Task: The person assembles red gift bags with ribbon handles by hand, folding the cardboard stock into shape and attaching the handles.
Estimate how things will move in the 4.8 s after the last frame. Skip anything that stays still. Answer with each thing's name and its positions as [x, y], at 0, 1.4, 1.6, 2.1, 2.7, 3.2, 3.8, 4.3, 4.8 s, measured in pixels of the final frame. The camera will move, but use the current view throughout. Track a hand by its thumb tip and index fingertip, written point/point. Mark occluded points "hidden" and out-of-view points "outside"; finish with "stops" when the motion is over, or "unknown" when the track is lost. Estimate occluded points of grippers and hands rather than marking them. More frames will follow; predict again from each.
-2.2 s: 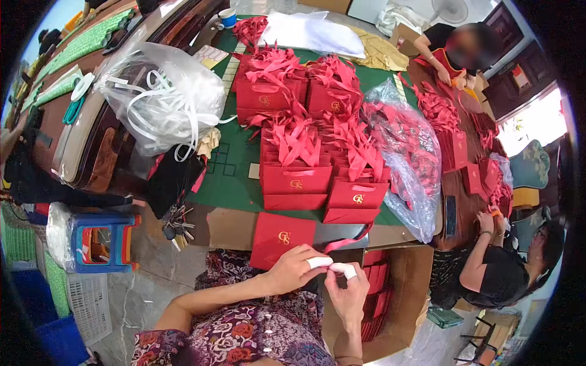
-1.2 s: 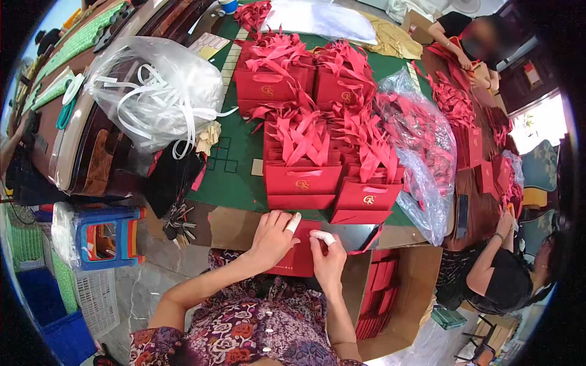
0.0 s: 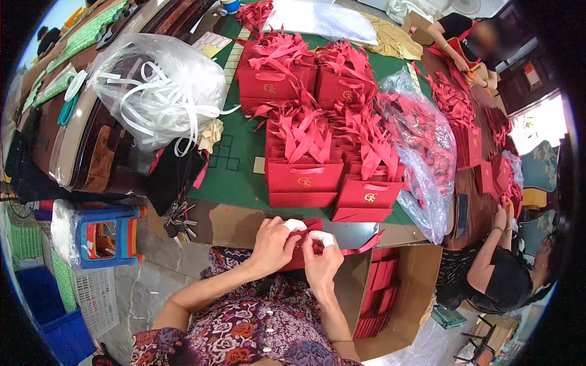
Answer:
red paper gift bag with gold logo: [296, 248] [292, 255] [291, 251] [288, 254] [282, 245] [282, 245] [282, 245] [276, 248] [277, 249]
red ribbon handle: [365, 246] [361, 257] [345, 254] [301, 243] [312, 243] [309, 234] [293, 227] [299, 216] [299, 216]
left hand: [296, 237]/[302, 228] [293, 257]/[301, 253] [293, 256]/[301, 255] [294, 241]/[291, 235] [303, 266]/[301, 249] [289, 255]/[291, 260] [282, 252]/[283, 253] [268, 231]/[268, 214] [268, 233]/[267, 218]
right hand: [308, 238]/[313, 235] [307, 248]/[304, 243] [307, 250]/[305, 246] [339, 243]/[340, 236] [318, 244]/[320, 249] [321, 227]/[327, 229] [291, 277]/[290, 270] [282, 231]/[283, 226] [284, 233]/[285, 229]

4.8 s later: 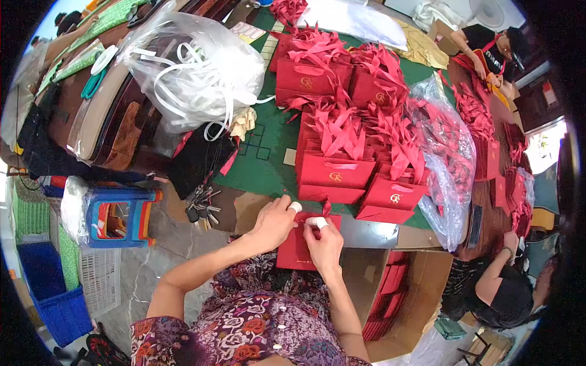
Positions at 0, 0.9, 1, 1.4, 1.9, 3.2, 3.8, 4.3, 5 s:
red paper gift bag with gold logo: [300, 242] [298, 246] [298, 246] [303, 249] [306, 249] [312, 258] [316, 255] [318, 255] [308, 280]
red ribbon handle: [325, 210] [322, 213] [323, 214] [328, 216] [334, 218] [329, 229] [329, 224] [329, 230] [346, 238]
left hand: [293, 225]/[293, 211] [291, 225]/[293, 219] [292, 227]/[295, 221] [296, 236]/[301, 231] [300, 235]/[303, 229] [316, 230]/[308, 221] [325, 224]/[322, 220] [321, 229]/[323, 218] [293, 272]/[299, 252]
right hand: [309, 226]/[310, 222] [301, 232]/[305, 229] [302, 233]/[306, 231] [302, 235]/[307, 233] [309, 234]/[312, 232] [350, 215]/[349, 212] [338, 223]/[337, 217] [334, 229]/[332, 226] [360, 223]/[358, 221]

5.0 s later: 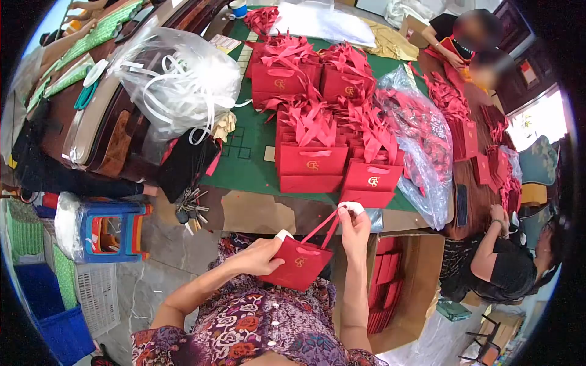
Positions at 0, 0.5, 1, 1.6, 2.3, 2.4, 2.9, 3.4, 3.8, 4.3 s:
red paper gift bag with gold logo: [297, 264] [283, 244] [302, 234] [309, 231] [304, 232] [302, 232] [298, 242] stops
red ribbon handle: [330, 222] [280, 188] [277, 192] [292, 192] [290, 191] [288, 193] [291, 204] stops
red ribbon handle: hidden hidden hidden hidden [407, 193] [402, 215] [333, 222] [313, 220] [319, 223] [315, 237]
left hand: [283, 262]/[286, 242] [270, 230]/[270, 214] [292, 237]/[290, 212] [292, 242]/[297, 221] [283, 233]/[290, 215] [283, 232]/[288, 213] [293, 223]/[297, 221] [306, 245]/[304, 236] [297, 237]/[294, 235] [300, 249]/[300, 242]
right hand: [341, 207]/[339, 206] [291, 267]/[303, 232] [311, 250]/[314, 240] [398, 209]/[402, 202] [406, 201]/[409, 202] [399, 220]/[400, 220] [303, 237]/[306, 228] [315, 225]/[316, 217] [320, 234]/[333, 224] [306, 253]/[311, 245]

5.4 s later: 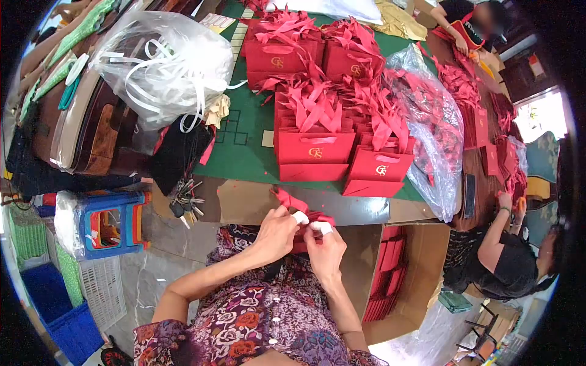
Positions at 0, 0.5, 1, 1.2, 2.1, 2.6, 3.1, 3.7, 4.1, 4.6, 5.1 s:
red paper gift bag with gold logo: [300, 238] [306, 240] [302, 244] [303, 245] [296, 236] [275, 240] [275, 240] [275, 240] [262, 241] [267, 244] [272, 247]
red ribbon handle: [287, 199] [287, 199] [292, 213] [294, 212] [293, 201] [258, 204] [258, 204] [258, 204] [250, 205] [253, 206] [263, 211]
red ribbon handle: [320, 218] [315, 222] hidden hidden [325, 242] [302, 221] [303, 228] [297, 243] [299, 236] [286, 226] [294, 226]
left hand: [296, 229]/[303, 221] [308, 233]/[307, 223] [299, 246]/[304, 243] [298, 245]/[303, 241] [297, 219]/[297, 208] [291, 242]/[288, 232] [295, 247]/[292, 240] [274, 268]/[271, 253] [250, 248]/[244, 233] [256, 245]/[252, 235] [259, 241]/[257, 236]
right hand: [309, 230]/[315, 225] [318, 227]/[318, 221] [311, 239]/[310, 234] [312, 227]/[311, 225] [325, 237]/[325, 238] [306, 211]/[304, 210] [312, 215]/[309, 214] [278, 266]/[273, 254] [274, 250]/[276, 244] [279, 238]/[281, 232] [288, 238]/[290, 232]

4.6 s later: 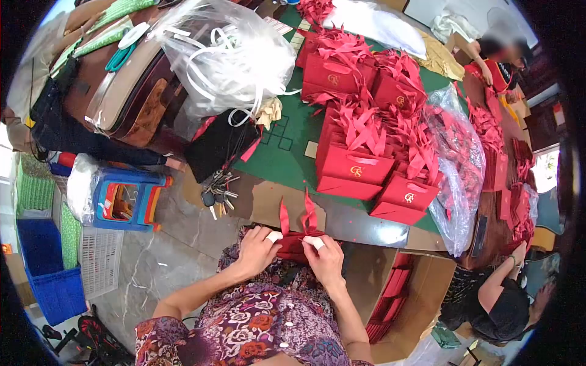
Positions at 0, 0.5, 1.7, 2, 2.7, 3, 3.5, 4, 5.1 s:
red paper gift bag with gold logo: [294, 248] [300, 251] [316, 239] [317, 241] [321, 247] [322, 248] [324, 247] [326, 248] [310, 264]
red ribbon handle: [297, 209] [307, 215] [327, 206] [333, 207] [334, 203] [330, 255] [331, 253] [337, 256] [345, 235]
red ribbon handle: [314, 234] [322, 235] [343, 241] [349, 223] [329, 222] [321, 216] [327, 213] [332, 215] [323, 203]
left hand: [280, 248]/[279, 238] [286, 245]/[285, 239] [304, 231]/[307, 225] [316, 237]/[314, 225] [313, 232]/[312, 224] [318, 230]/[307, 224] [324, 224]/[318, 216] [331, 222]/[327, 217] [295, 258]/[301, 233]
right hand: [305, 244]/[308, 239] [314, 246]/[318, 241] [314, 237]/[319, 232] [328, 234]/[331, 227] [317, 222]/[320, 221] [333, 211]/[330, 209] [338, 205]/[345, 207] [339, 215]/[339, 206] [367, 203]/[365, 205]

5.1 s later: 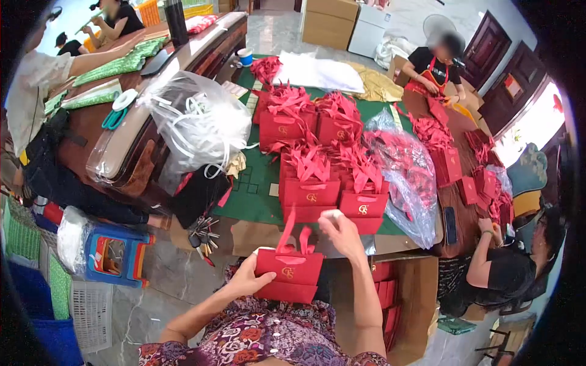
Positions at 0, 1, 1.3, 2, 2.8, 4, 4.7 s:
red paper gift bag with gold logo: [287, 275] [305, 216] [307, 214] [304, 199] [300, 196] [282, 236] hidden
stack of red gift bags with ribbon handles: [309, 183] [309, 183] [309, 183] [306, 179] [302, 180] [291, 204] [284, 207]
left hand: [275, 275]/[276, 253] [301, 211]/[291, 198] [301, 212]/[284, 196] [300, 197]/[275, 175] [298, 192]/[284, 176] [281, 230]/[277, 211] [267, 185]/[270, 169]
right hand: [324, 219]/[323, 222] [302, 183]/[310, 164] [313, 230]/[329, 212] [299, 217]/[318, 198] [363, 226]/[389, 217] [304, 226]/[309, 216] [302, 235]/[312, 213]

